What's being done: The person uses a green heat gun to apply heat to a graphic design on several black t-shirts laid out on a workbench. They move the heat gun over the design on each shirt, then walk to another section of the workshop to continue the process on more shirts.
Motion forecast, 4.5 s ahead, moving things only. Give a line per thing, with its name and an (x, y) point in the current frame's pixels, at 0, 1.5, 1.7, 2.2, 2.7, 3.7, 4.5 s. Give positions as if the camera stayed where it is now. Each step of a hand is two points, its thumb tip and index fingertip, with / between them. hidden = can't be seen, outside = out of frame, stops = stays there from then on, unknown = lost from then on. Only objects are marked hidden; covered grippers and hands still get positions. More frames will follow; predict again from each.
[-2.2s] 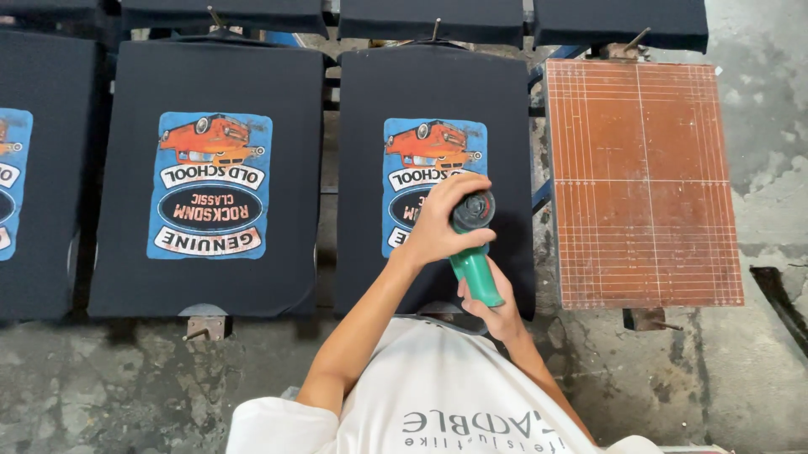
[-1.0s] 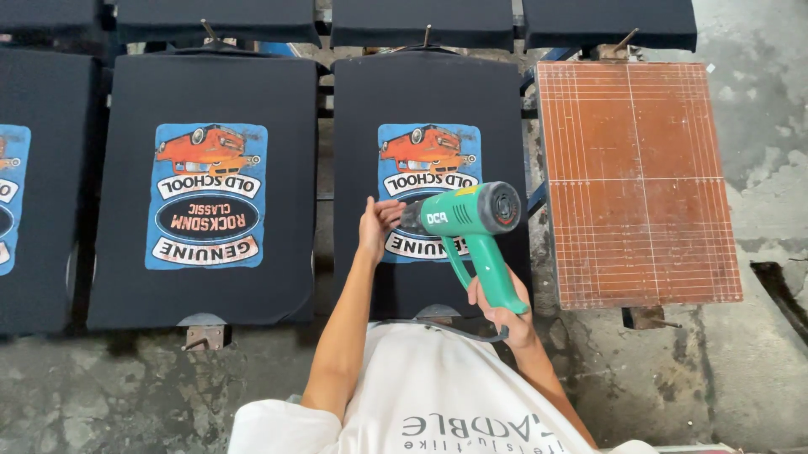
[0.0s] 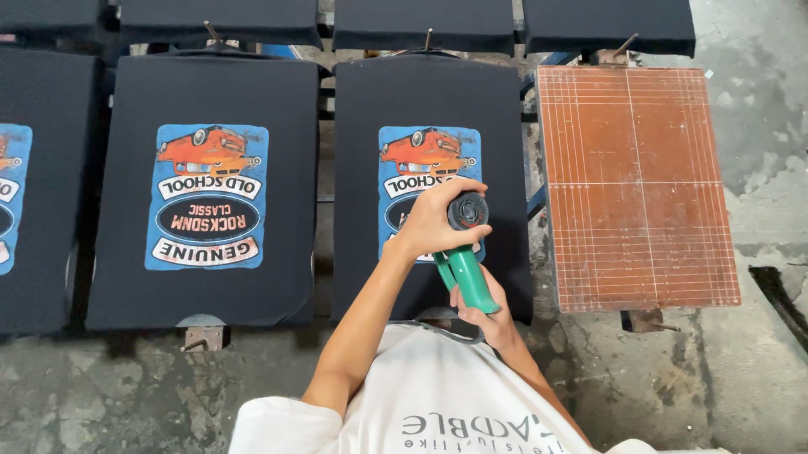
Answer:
green heat gun: (463, 242) (468, 236) (464, 235) (465, 249) (469, 240) (475, 225) (468, 220)
left hand: (491, 235)/(487, 187) (368, 190)/(378, 211) (430, 185)/(434, 177) (486, 243)/(502, 206) (385, 165)/(422, 167) (397, 231)/(388, 209) (405, 234)/(398, 214)
right hand: (458, 313)/(454, 264) (481, 321)/(471, 269) (475, 317)/(467, 264) (470, 328)/(462, 271) (479, 323)/(472, 264) (486, 302)/(479, 261) (475, 293)/(473, 251)

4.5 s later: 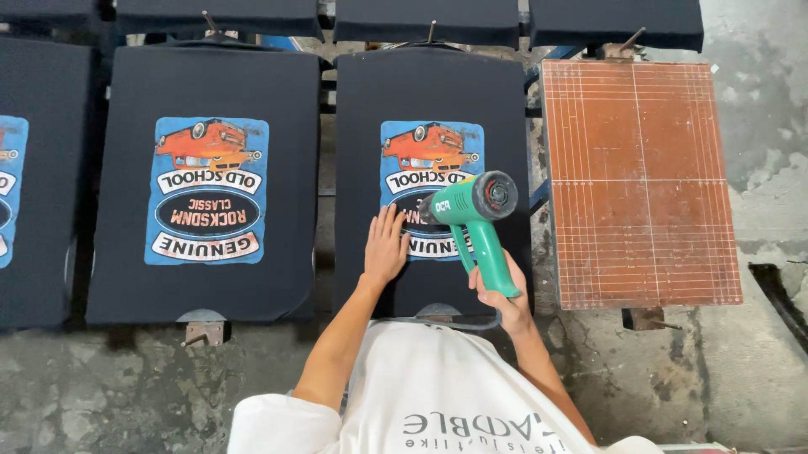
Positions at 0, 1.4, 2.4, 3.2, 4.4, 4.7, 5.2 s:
green heat gun: (472, 221) (447, 218) (452, 219) (466, 216) (479, 213) (479, 219) (491, 221)
left hand: (407, 233)/(401, 212) (403, 245)/(390, 220) (407, 246)/(395, 220) (400, 244)/(399, 240) (430, 282)/(427, 251) stops
right hand: (479, 294)/(477, 252) (452, 279)/(456, 237) (455, 282)/(456, 244) (464, 281)/(467, 245) (475, 276)/(477, 244) (478, 283)/(481, 249) (486, 285)/(490, 253)

